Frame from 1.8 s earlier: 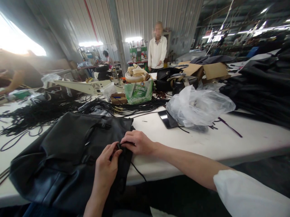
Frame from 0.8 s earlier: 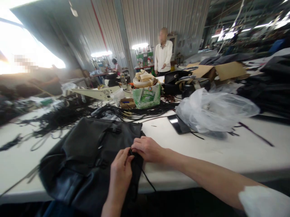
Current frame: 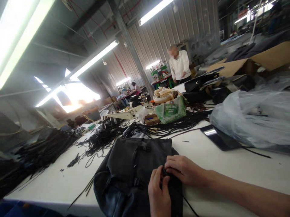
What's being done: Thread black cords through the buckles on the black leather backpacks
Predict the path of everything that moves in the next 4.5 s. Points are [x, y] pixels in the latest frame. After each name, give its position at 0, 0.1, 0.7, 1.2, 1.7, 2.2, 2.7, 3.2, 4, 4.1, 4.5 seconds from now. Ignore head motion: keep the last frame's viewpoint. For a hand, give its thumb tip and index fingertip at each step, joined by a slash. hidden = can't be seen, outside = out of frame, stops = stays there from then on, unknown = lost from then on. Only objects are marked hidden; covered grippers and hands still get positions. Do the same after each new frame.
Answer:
black drawstring cord: [184, 198] [185, 199] [185, 199] [185, 199] [184, 198] [185, 198] [184, 198] [183, 198] [187, 207] [186, 205] [185, 204]

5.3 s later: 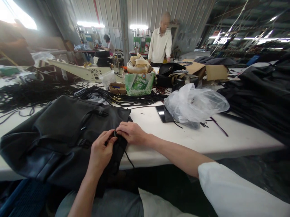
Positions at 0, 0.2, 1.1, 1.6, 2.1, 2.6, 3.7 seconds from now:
black drawstring cord: [126, 154] [126, 154] [122, 127] [119, 126] [120, 120] [122, 118] [122, 115]
small black cord buckle: [115, 134] [114, 133] [112, 132] [112, 133] [108, 134] stops
left hand: [116, 137]/[117, 132] [115, 136]/[115, 131] [114, 134]/[113, 129] [113, 136]/[110, 131] [109, 136]/[106, 131] [109, 135]/[106, 130] [111, 134]/[105, 130]
right hand: [117, 132]/[117, 133] [117, 133]/[119, 128] [125, 135]/[120, 135] [118, 129]/[120, 131] [121, 132]/[112, 133] [117, 132]/[113, 131] [113, 131]/[113, 131]

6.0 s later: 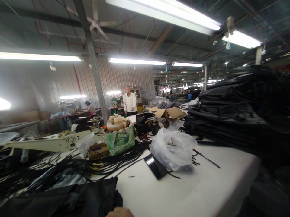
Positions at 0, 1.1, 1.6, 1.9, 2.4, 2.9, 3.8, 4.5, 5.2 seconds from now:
black drawstring cord: hidden hidden hidden hidden [106, 196] [106, 198] outside outside outside

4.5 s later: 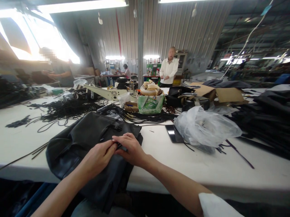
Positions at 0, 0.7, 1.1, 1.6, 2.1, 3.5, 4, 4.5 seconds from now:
black leather backpack: [93, 154] [93, 154] [93, 154] [93, 154] [93, 154] [93, 154] [96, 157] [111, 152]
black drawstring cord: [119, 145] [117, 146] [112, 136] [111, 131] [113, 134] [110, 144] stops
small black cord buckle: [119, 145] [115, 147] [113, 143] [114, 145] [121, 143] [123, 146] stops
left hand: [116, 144]/[115, 152] [114, 147]/[110, 155] [102, 133]/[96, 139] [89, 123]/[83, 129] [94, 126]/[89, 132] unknown
right hand: [113, 154]/[111, 137] [111, 153]/[111, 144] [112, 148]/[113, 141] [114, 146]/[116, 140] [119, 145]/[120, 140] [130, 133]/[129, 132] [122, 145]/[118, 141] [137, 136]/[134, 135]

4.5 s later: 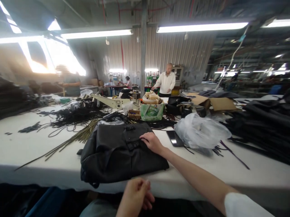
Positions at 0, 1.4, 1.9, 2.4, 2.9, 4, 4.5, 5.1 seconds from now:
black leather backpack: [122, 152] [115, 151] stops
black drawstring cord: [131, 145] hidden hidden [143, 138] [142, 138] [135, 139] [137, 139] [136, 141]
right hand: [142, 140]/[140, 139] [146, 140]/[148, 137] [195, 118]/[199, 121] unknown

